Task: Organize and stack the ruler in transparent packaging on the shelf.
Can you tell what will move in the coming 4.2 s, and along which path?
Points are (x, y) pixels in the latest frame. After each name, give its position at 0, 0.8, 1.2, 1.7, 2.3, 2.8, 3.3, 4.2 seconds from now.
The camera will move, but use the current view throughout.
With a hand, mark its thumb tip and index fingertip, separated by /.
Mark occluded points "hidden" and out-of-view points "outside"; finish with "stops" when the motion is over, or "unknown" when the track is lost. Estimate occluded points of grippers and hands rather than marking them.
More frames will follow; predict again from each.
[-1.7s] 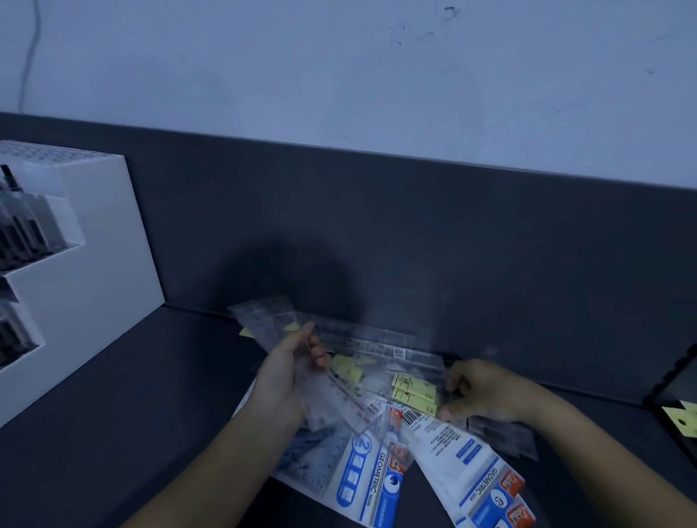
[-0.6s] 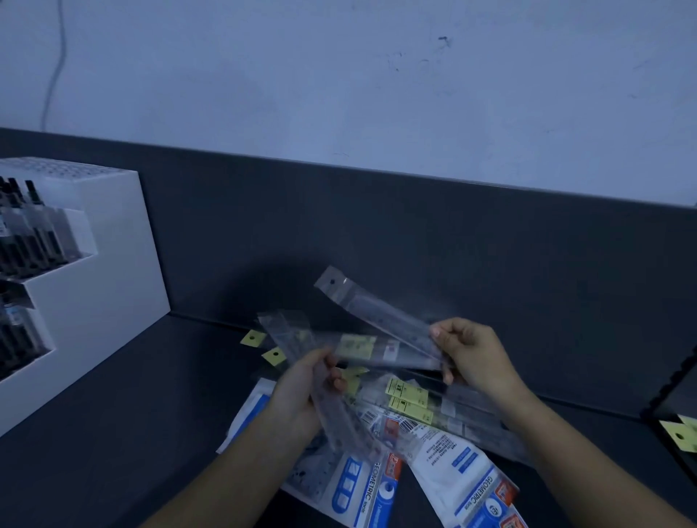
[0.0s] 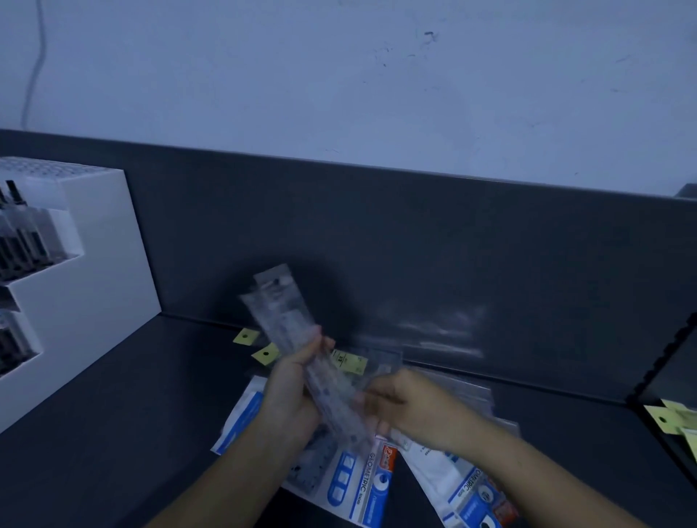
bunch of clear packaged rulers: (310, 361) (295, 377) (335, 371) (299, 363) (292, 374) (273, 363) (340, 335) outside
clear packaged ruler: (441, 383) (451, 352) (355, 321) hidden hidden hidden hidden hidden
clear packaged ruler: hidden hidden hidden hidden (349, 359) (324, 298) (329, 330) hidden
left hand: (330, 333)/(328, 334) (298, 332)/(300, 343) (337, 314)/(344, 325) (328, 330)/(317, 331) (279, 300)/(317, 338) (286, 309)/(302, 318) (352, 310)/(350, 300) outside
right hand: (352, 394)/(372, 423) (480, 336)/(476, 338) (383, 315)/(374, 315) (382, 349)/(376, 340) (358, 374)/(369, 367) (359, 326)/(351, 336) (380, 350)/(365, 380) outside

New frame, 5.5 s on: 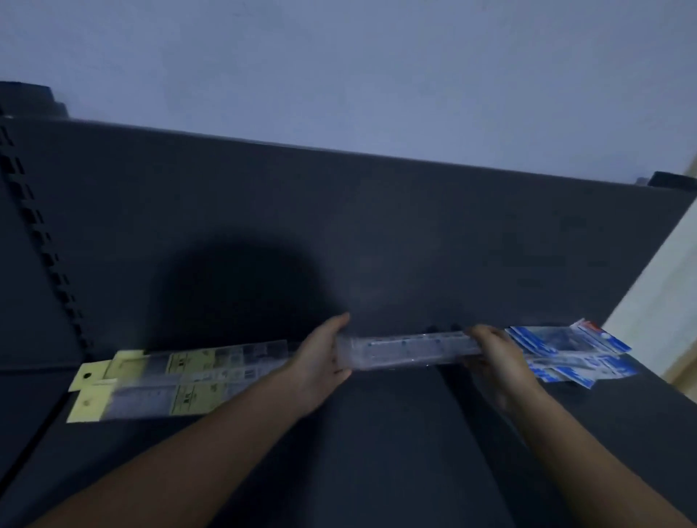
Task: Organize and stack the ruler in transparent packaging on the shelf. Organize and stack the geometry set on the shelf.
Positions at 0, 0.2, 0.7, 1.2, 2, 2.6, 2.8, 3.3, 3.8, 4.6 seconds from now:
bunch of clear packaged rulers: (408, 349) (406, 359) (417, 371) (363, 407) hidden hidden hidden hidden hidden hidden
left hand: (355, 318)/(362, 330) (358, 313)/(367, 332) (363, 313)/(349, 317) outside unknown
right hand: (459, 326)/(463, 329) (455, 329)/(454, 326) (452, 330)/(451, 306) (39, 458)/(0, 474) outside unknown

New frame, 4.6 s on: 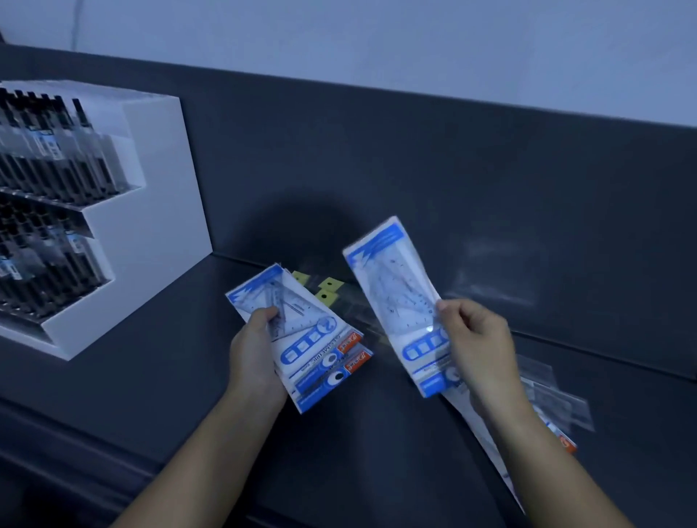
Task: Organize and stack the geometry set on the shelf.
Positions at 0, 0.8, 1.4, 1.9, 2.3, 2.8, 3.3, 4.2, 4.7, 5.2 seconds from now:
blue and white geometry set pack: (300, 348) (332, 350) (338, 354) (336, 342) (339, 345) (328, 338) (468, 345) (681, 361) outside hidden
blue and white geometry set pack: (403, 307) (342, 346) (346, 360) hidden hidden hidden hidden hidden hidden hidden
blue and white geometry set pack: (490, 435) (501, 440) (473, 318) (328, 349) (334, 356) (316, 350) hidden hidden hidden hidden
blue and white geometry set pack: hidden hidden (509, 410) (473, 389) (488, 397) (485, 364) (457, 338) (642, 361) hidden hidden
left hand: (287, 305)/(294, 305) (320, 322)/(331, 315) (328, 326)/(336, 321) (331, 318)/(331, 309) (332, 315)/(329, 308) (313, 308)/(305, 297) (422, 296)/(428, 295) (583, 303)/(606, 314) outside outside
right hand: (438, 301)/(426, 314) (458, 406)/(479, 375) (502, 306)/(498, 315) (453, 392)/(471, 355) (474, 399)/(476, 378) (512, 383)/(532, 379) (454, 318)/(447, 322) (609, 352)/(575, 353) outside unknown

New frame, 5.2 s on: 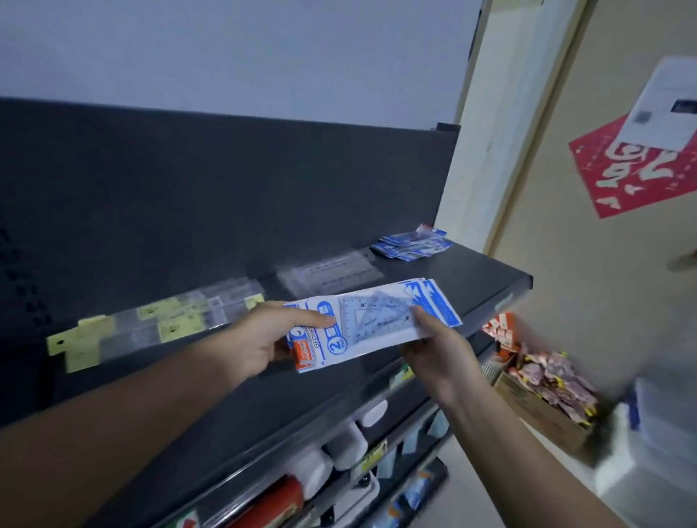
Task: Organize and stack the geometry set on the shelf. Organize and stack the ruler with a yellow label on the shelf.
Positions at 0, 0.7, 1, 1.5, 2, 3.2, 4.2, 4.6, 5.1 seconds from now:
blue and white geometry set pack: (368, 323) (415, 251) (421, 224) (418, 235) (398, 248) hidden hidden hidden hidden
left hand: (334, 327)/(332, 318) (395, 251)/(398, 247) (402, 228)/(396, 225) (401, 218)/(380, 222) (396, 233)/(376, 233) outside unknown
right hand: (409, 309)/(399, 308) (445, 248)/(442, 251) (448, 217)/(445, 219) (428, 228)/(427, 231) (420, 232)/(415, 234) (51, 502)/(45, 478) unknown

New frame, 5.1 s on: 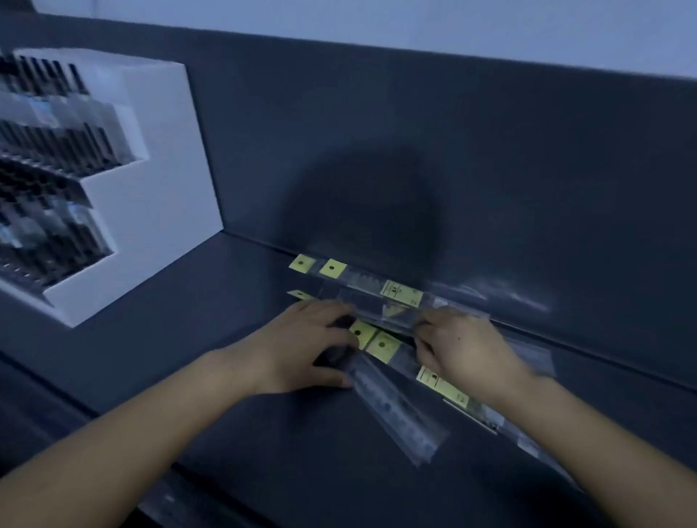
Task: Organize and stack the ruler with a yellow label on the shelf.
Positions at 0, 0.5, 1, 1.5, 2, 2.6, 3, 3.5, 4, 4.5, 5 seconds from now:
yellow-label packaged ruler: (397, 321) (439, 295) (433, 315) (428, 312) (413, 285) (355, 312) (362, 315) (335, 308) (333, 310) (336, 312) (339, 311)
yellow-label packaged ruler: (444, 389) (444, 389) (439, 379) (400, 302) (403, 268) hidden hidden hidden hidden hidden hidden
yellow-label packaged ruler: (468, 405) (468, 405) (468, 405) (468, 405) (465, 404) (461, 403) (430, 236) (312, 298) hidden hidden hidden
yellow-label packaged ruler: (402, 293) (402, 293) (402, 293) (402, 293) (402, 293) (402, 293) (402, 293) (402, 293) (394, 307) (414, 295) (320, 301)
left hand: (362, 378)/(369, 337) (345, 355)/(346, 354) (367, 356)/(365, 333) (360, 293)/(364, 275) (313, 186)/(389, 209) (347, 264)/(358, 263) (342, 241)/(361, 266) (309, 250)/(319, 253) (306, 250)/(315, 253) (311, 253)/(321, 259) (328, 259)/(328, 260)
right hand: (423, 346)/(432, 359) (472, 339)/(473, 335) (442, 343)/(468, 365) (441, 351)/(465, 363) (415, 337)/(424, 297) (450, 413)/(469, 393) (463, 285)/(450, 281) (419, 296)/(423, 293) (414, 331)/(417, 330) (418, 308)/(427, 313) (401, 318)/(425, 308)

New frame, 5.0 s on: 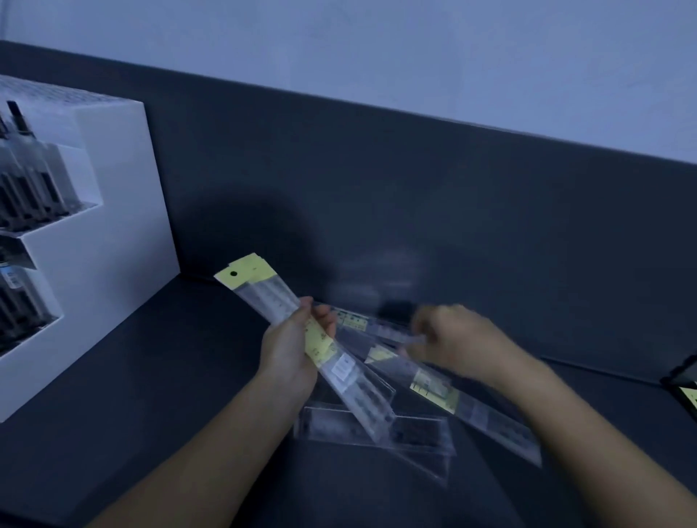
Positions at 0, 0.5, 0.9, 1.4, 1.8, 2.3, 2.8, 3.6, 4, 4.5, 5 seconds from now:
yellow-label packaged ruler: (318, 348) (319, 349) (336, 347) (304, 334) (294, 335) (292, 335) (290, 336) (347, 330) (384, 303) (522, 305) outside
yellow-label packaged ruler: (438, 392) (464, 354) (357, 312) hidden hidden hidden hidden hidden hidden hidden hidden
yellow-label packaged ruler: (354, 322) (354, 322) (354, 322) (354, 322) (354, 322) (354, 322) (358, 336) (395, 320) (506, 316) hidden hidden
clear packaged ruler: hidden hidden hidden (370, 332) (362, 309) (366, 321) (366, 321) hidden hidden hidden hidden
left hand: (317, 300)/(318, 301) (320, 301)/(315, 305) (342, 284)/(351, 292) (298, 288)/(303, 301) (293, 294)/(295, 305) (288, 294)/(293, 305) (284, 296)/(288, 306) (347, 260)/(357, 279) (393, 255)/(391, 274) (565, 294)/(576, 323) (670, 386)/(671, 382)
right hand: (398, 351)/(416, 337) (483, 366)/(479, 356) (366, 327)/(357, 318) (389, 360)/(408, 352) (406, 313)/(415, 348) (406, 336)/(418, 317) (393, 365)/(405, 352) (389, 331)/(378, 329) (464, 323)/(458, 353) (603, 377)/(590, 373) outside

